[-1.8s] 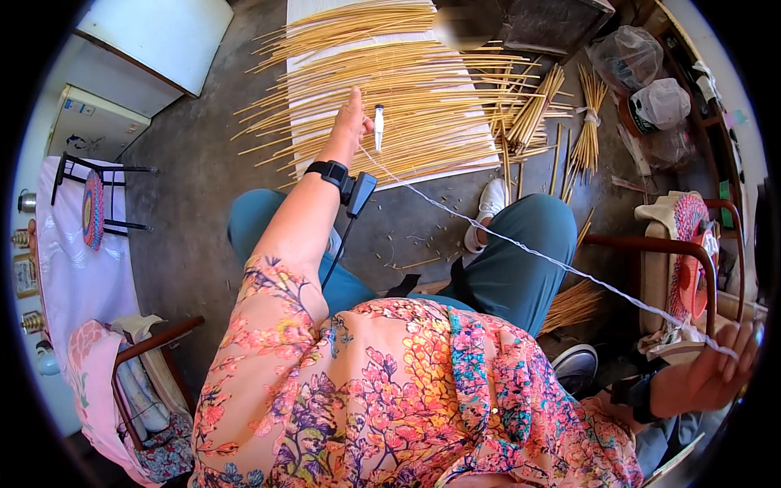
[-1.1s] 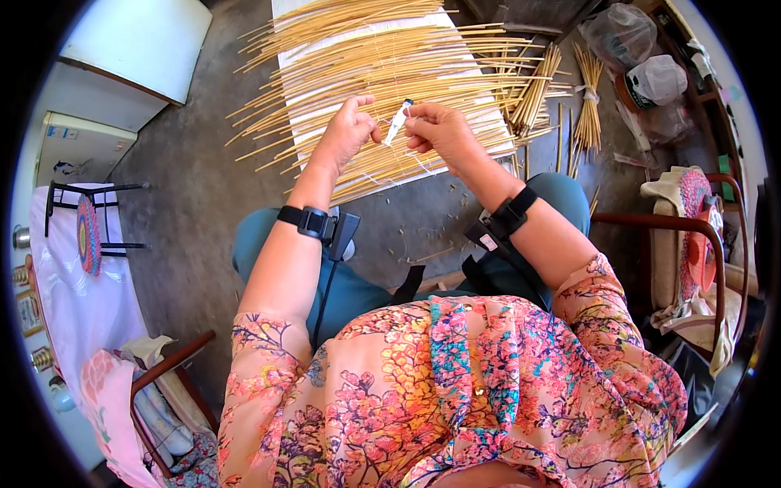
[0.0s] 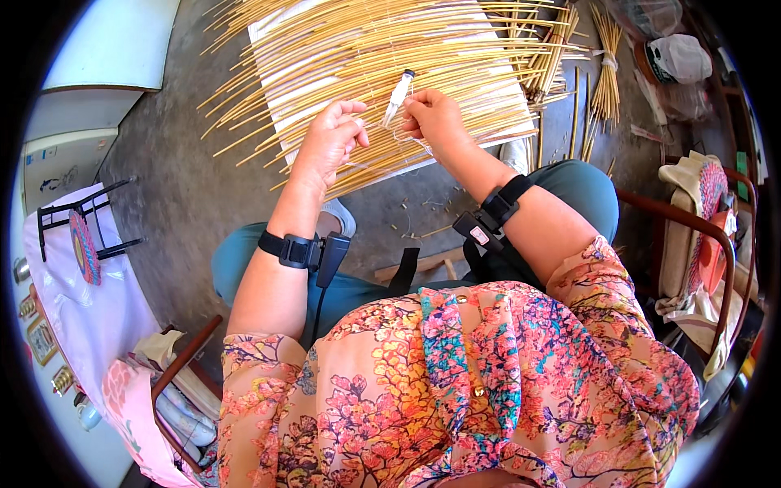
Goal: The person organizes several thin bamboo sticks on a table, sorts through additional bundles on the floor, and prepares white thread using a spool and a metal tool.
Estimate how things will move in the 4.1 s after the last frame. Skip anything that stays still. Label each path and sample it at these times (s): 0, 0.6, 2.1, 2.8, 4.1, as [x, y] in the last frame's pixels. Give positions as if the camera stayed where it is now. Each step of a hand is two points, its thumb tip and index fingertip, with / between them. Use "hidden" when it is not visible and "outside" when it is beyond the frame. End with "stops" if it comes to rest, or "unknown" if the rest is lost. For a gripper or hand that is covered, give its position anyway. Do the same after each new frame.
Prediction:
length of white thread: [398, 146] [382, 167] [410, 165] [613, 219] [490, 218]
left hand: [361, 122]/[365, 108] [374, 148]/[364, 130] [386, 137]/[389, 140] [368, 105]/[372, 107] [372, 98]/[363, 109]
right hand: [407, 101]/[407, 105] [385, 135]/[386, 139] [428, 156]/[431, 155] [729, 336]/[729, 327] [575, 311]/[570, 315]

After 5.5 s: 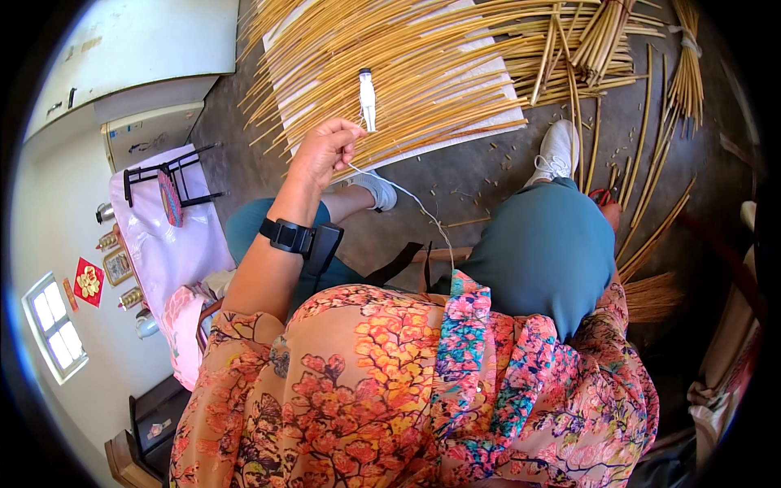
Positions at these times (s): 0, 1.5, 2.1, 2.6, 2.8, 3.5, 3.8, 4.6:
white thread spool: [367, 100] [367, 100] [367, 100] [378, 98] [367, 92] [622, 373] [615, 377] [608, 373]
red-handled scissors: [604, 195] [341, 186] [333, 177] [366, 119] [361, 104] [618, 382] [608, 379] [601, 382]
length of white thread: [421, 207] [363, 226] [360, 221] [368, 223] [367, 215] [482, 233] [501, 254] [497, 245]
left hand: [357, 128]/[362, 132] [320, 160]/[324, 166] [312, 155]/[315, 160] [330, 162]/[335, 167] [339, 162]/[341, 169] [336, 162]/[341, 166] [386, 210]/[389, 212] [386, 212]/[390, 213]
right hand: [599, 203]/[607, 206] [315, 194]/[354, 195] [312, 185]/[345, 193] [364, 128]/[383, 113] [357, 120]/[378, 109] [620, 380]/[611, 381] [607, 379]/[602, 380] [605, 379]/[595, 385]

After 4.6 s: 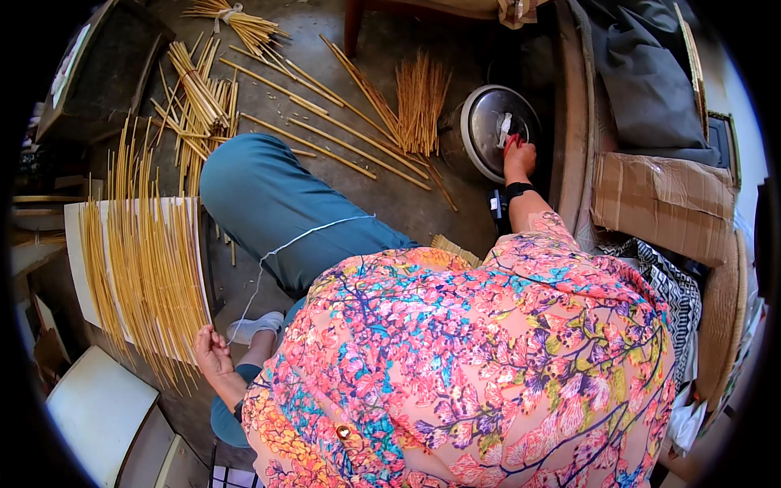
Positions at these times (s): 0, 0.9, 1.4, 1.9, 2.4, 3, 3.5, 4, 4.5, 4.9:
length of white thread: [278, 250] [212, 361] [194, 388] [213, 386] [213, 368] [217, 357] [214, 368] [217, 370] [217, 380] [220, 378]
left hand: [202, 328]/[207, 326] [167, 386]/[172, 383] [167, 396]/[170, 390] [192, 382]/[201, 380] [197, 367]/[198, 364] [201, 363]/[206, 361] [186, 370]/[190, 369] [189, 372]/[193, 372] [192, 382]/[195, 379] [198, 382]/[201, 379]
right hand: [508, 134]/[520, 148] [196, 228]/[177, 198] [162, 449]/[153, 443] [194, 380]/[189, 382] [194, 361]/[197, 356] [185, 345]/[188, 342] [203, 361]/[203, 354] [200, 360]/[199, 353] [190, 362]/[189, 356] [189, 361]/[188, 355]

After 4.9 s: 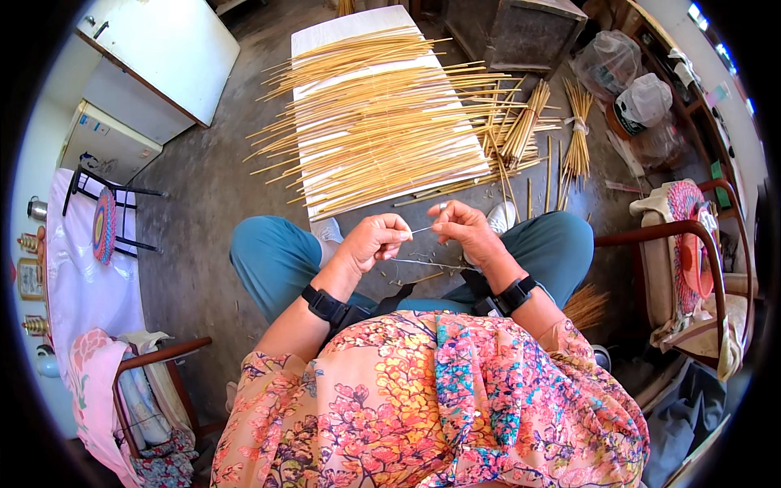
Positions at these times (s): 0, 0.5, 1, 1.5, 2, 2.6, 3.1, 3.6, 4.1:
length of white thread: [432, 264] [433, 265] [439, 255] [441, 255] [442, 255] [441, 245] [415, 215] [432, 208] [435, 202]
left hand: [406, 234]/[408, 236] [401, 238]/[402, 239] [424, 219]/[429, 217] [420, 216]/[421, 218] [427, 220]/[427, 222] [420, 211]/[423, 212] [337, 158]/[340, 159] [253, 141]/[258, 141] [205, 144]/[207, 145]
right hand: [437, 225]/[445, 225] [441, 223]/[449, 210] [430, 217]/[435, 207] [438, 220]/[432, 202] [435, 220]/[435, 218] [445, 199]/[443, 203] [468, 240]/[468, 248] [569, 256]/[566, 265] [616, 252]/[614, 260]

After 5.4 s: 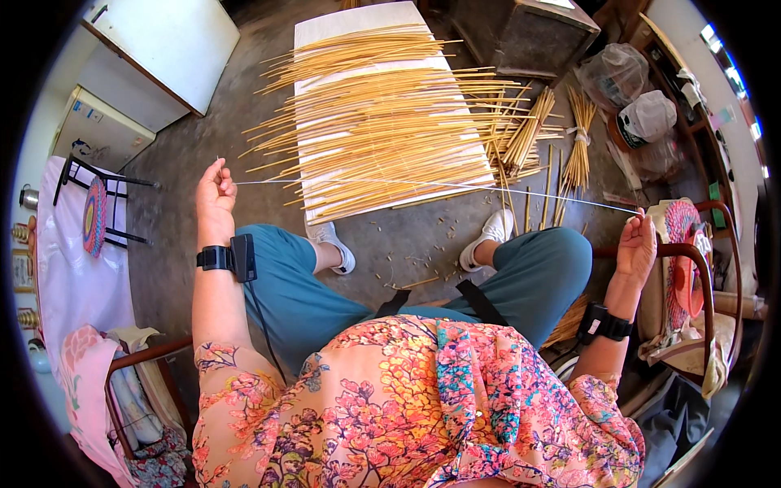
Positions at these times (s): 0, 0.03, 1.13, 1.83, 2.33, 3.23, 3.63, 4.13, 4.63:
length of white thread: [439, 184] [438, 184] [387, 161] [386, 167] [387, 170] [389, 168] [387, 168] [390, 167] [394, 164]
left hand: [219, 159]/[221, 160] [220, 159]/[222, 160] [386, 89]/[377, 71] [382, 74]/[375, 59] [379, 61]/[371, 59] [383, 63]/[377, 58] [379, 63]/[373, 58] [386, 70]/[381, 64] [388, 72]/[382, 68]
right hand: [650, 218]/[645, 212] [651, 217]/[646, 210] [414, 180]/[418, 188] [414, 186]/[416, 194] [425, 176]/[425, 182] [429, 174]/[431, 180] [430, 175]/[430, 181] [430, 174]/[431, 180] [430, 169]/[431, 175]

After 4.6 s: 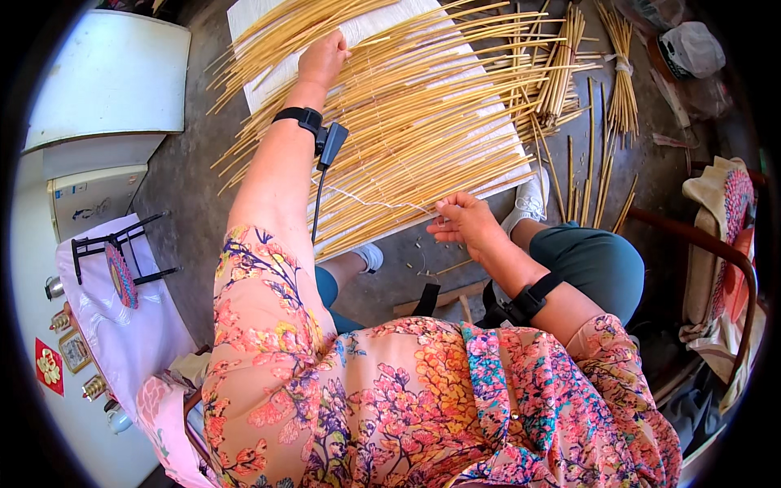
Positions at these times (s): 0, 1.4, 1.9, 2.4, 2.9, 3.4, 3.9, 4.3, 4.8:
length of white thread: [388, 205] [387, 208] [386, 211] [389, 213] [387, 213] [389, 214] [389, 216] [376, 225] [376, 219]
left hand: [351, 52]/[340, 49] [353, 72]/[353, 54] [358, 71]/[362, 54] [351, 74]/[356, 65] [368, 73]/[357, 46] [340, 80]/[339, 76] [332, 76]/[329, 75] [310, 60]/[311, 59] [342, 87]/[330, 72]
right hand: [438, 202]/[441, 208] [436, 206]/[439, 212] [434, 208]/[438, 215] [435, 211]/[438, 216] [434, 211]/[437, 217] [433, 213]/[438, 218] [432, 214]/[435, 220] [429, 224]/[433, 232] [432, 221]/[435, 229]

